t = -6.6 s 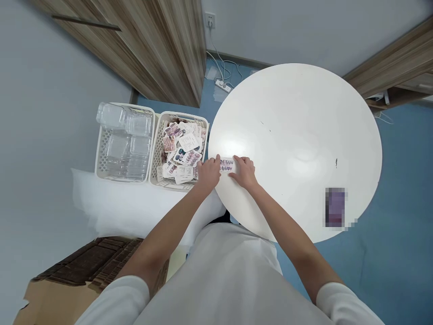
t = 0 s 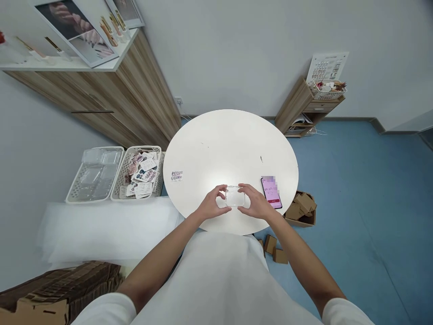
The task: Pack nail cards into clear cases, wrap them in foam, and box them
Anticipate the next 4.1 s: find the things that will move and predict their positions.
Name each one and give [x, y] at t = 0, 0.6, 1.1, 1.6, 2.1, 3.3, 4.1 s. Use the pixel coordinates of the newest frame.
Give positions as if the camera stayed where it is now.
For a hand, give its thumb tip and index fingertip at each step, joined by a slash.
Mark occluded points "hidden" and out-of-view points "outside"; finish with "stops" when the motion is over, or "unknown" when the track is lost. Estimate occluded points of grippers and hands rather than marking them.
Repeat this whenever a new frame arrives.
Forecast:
left hand: [230, 210]/[228, 186] [235, 211]/[233, 188] [233, 203]/[231, 183] [227, 204]/[227, 200] [226, 208]/[226, 203] [228, 206]/[225, 197] [226, 208]/[223, 198]
right hand: [240, 209]/[237, 193] [242, 210]/[239, 196] [242, 206]/[241, 193] [243, 193]/[237, 189] [241, 192]/[236, 190] [240, 207]/[238, 196] [240, 204]/[241, 196]

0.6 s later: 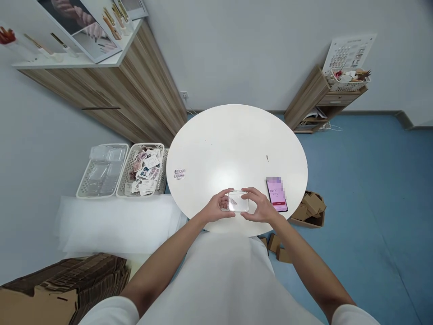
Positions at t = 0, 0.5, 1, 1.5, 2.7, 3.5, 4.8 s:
clear hinged plastic case: [237, 201] [239, 197] [236, 202] [236, 200] [235, 194] stops
left hand: [236, 216]/[235, 190] [234, 208]/[234, 186] [228, 208]/[229, 202] [227, 212]/[228, 205] [230, 207]/[228, 198] [228, 209]/[226, 198] [174, 179]/[177, 171]
right hand: [244, 214]/[241, 200] [244, 210]/[244, 197] [246, 197]/[240, 192] [243, 195]/[239, 192] [243, 209]/[241, 197] [243, 205]/[244, 197] [187, 180]/[187, 168]

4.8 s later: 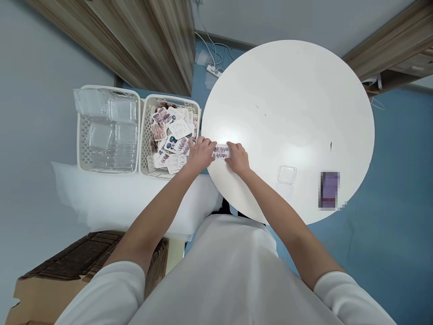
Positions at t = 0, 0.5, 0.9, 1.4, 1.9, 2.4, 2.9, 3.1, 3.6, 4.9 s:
card of purple press-on nails: [221, 152] [224, 158] [257, 181] [290, 203] [284, 191] [283, 190] [285, 190] [285, 190] [283, 190] [301, 224]
clear hinged plastic case: [286, 181] [286, 181] [286, 181] [286, 181] [286, 181] [286, 181] [286, 181] [286, 181] [284, 184] [304, 214]
left hand: [215, 158]/[218, 147] [217, 165]/[221, 148] [246, 187]/[251, 169] [281, 210]/[287, 195] [277, 199]/[281, 184] [276, 197]/[280, 183] [277, 199]/[276, 181] [279, 199]/[271, 186] [276, 199]/[274, 186] [292, 225]/[287, 214]
right hand: [227, 159]/[228, 144] [231, 166]/[231, 149] [261, 189]/[267, 172] [293, 211]/[298, 196] [288, 200]/[290, 185] [287, 198]/[289, 184] [291, 200]/[293, 185] [293, 199]/[293, 185] [294, 194]/[287, 183] [322, 219]/[317, 210]

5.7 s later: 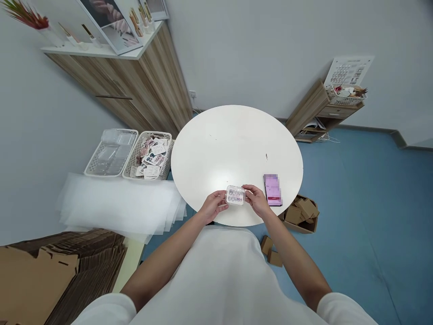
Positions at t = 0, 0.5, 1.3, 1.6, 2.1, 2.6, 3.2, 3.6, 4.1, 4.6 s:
card of purple press-on nails: [235, 196] [236, 193] [241, 190] [232, 193] [199, 179] [183, 169] stops
clear hinged plastic case: [235, 195] [236, 192] [241, 189] [232, 192] [199, 178] [183, 169] stops
white foam sheet: [122, 205] [122, 205] [122, 205] [122, 205] [122, 205] [122, 205] [122, 205] [122, 205] [122, 205] [131, 203]
left hand: [225, 195]/[226, 194] [231, 198]/[228, 192] [234, 196]/[234, 201] [227, 199]/[227, 205] [193, 183]/[192, 177] [180, 175]/[179, 169] [181, 175]/[178, 167] [182, 176]/[175, 167] [161, 223]/[156, 217] [154, 228]/[145, 220]
right hand: [246, 192]/[244, 188] [244, 197]/[245, 192] [247, 202]/[247, 183] [240, 201]/[235, 188] [204, 187]/[205, 172] [187, 176]/[187, 163] [188, 174]/[187, 163] [187, 174]/[190, 161] [169, 205]/[163, 202] [153, 203]/[151, 191]

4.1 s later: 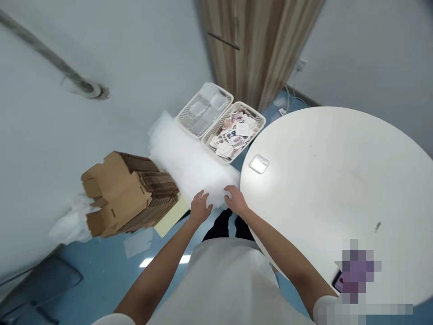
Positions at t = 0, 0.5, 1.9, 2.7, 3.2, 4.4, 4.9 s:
white foam sheet: [193, 162] [195, 162] [185, 165] [324, 210] [310, 197] [316, 215] [318, 212]
left hand: [213, 205]/[210, 194] [205, 203]/[200, 189] [196, 188]/[198, 183] [289, 221]/[291, 199] [280, 212]/[276, 192] [280, 230]/[286, 217] [252, 171]/[253, 157]
right hand: [228, 196]/[224, 189] [214, 181]/[217, 167] [207, 170]/[210, 169] [336, 274]/[339, 273] [323, 260]/[318, 253] [305, 256]/[312, 241] [274, 191]/[276, 181]

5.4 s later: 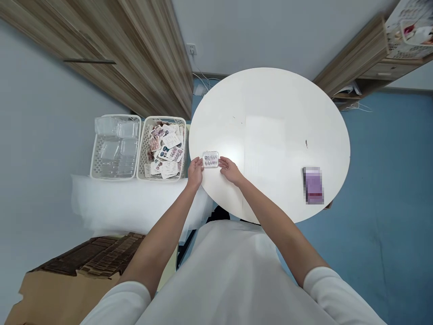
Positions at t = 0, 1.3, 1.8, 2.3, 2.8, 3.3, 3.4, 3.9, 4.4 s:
card of purple press-on nails: [210, 160] [265, 189] [265, 189] hidden hidden hidden hidden hidden hidden
clear hinged plastic case: [210, 160] [270, 192] [270, 192] [270, 192] [270, 192] [267, 192] [267, 192] [268, 202] [265, 193]
white foam sheet: [265, 165] [269, 172] [270, 171] [270, 167] [269, 167] [269, 165] [269, 165] [271, 175] [270, 172]
left hand: [201, 164]/[199, 157] [259, 215]/[258, 206] [257, 209]/[256, 208] [253, 193]/[253, 190] [261, 205]/[268, 198] [262, 203]/[265, 194] [261, 204]/[264, 195] [262, 207]/[263, 201] [259, 193]/[258, 187]
right hand: [222, 172]/[220, 157] [275, 211]/[273, 207] [278, 212]/[276, 210] [284, 197]/[281, 198] [282, 195]/[280, 190] [269, 202]/[269, 195] [269, 203]/[269, 196] [273, 207]/[272, 203] [273, 193]/[272, 187]

